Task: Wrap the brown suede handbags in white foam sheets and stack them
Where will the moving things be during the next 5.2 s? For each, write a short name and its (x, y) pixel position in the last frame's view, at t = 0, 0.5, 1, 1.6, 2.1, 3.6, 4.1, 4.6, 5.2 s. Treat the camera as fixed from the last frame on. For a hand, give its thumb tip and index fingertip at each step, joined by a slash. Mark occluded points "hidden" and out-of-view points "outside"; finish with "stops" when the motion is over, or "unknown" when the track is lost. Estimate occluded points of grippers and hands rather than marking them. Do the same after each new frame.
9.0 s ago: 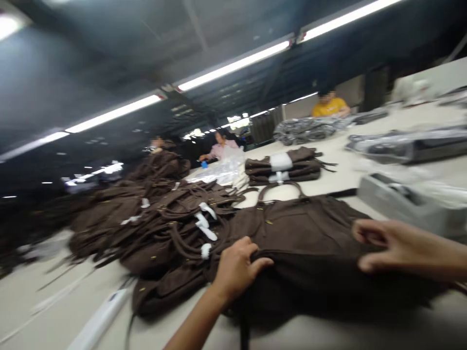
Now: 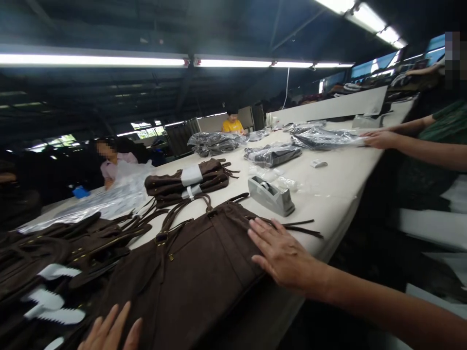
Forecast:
brown suede handbag: (190, 282) (205, 261) (203, 263) (205, 244) (211, 235) (194, 246) (192, 246) (215, 237) (223, 238)
right hand: (255, 260)/(249, 235) (267, 258)/(262, 240) (254, 255)/(255, 233) (240, 224)/(245, 222) unknown

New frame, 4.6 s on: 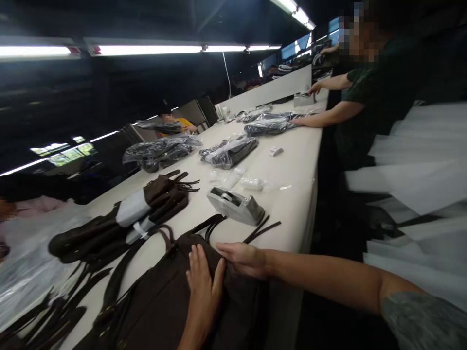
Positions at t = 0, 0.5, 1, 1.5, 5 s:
brown suede handbag: (171, 306) (180, 308) (165, 315) outside outside
left hand: (215, 259)/(199, 246) (231, 266)/(221, 245) (237, 267)/(217, 247) (232, 265)/(213, 246) unknown
right hand: (212, 249)/(199, 267) (247, 291)/(246, 293) (258, 301)/(242, 281) outside/(218, 323) outside

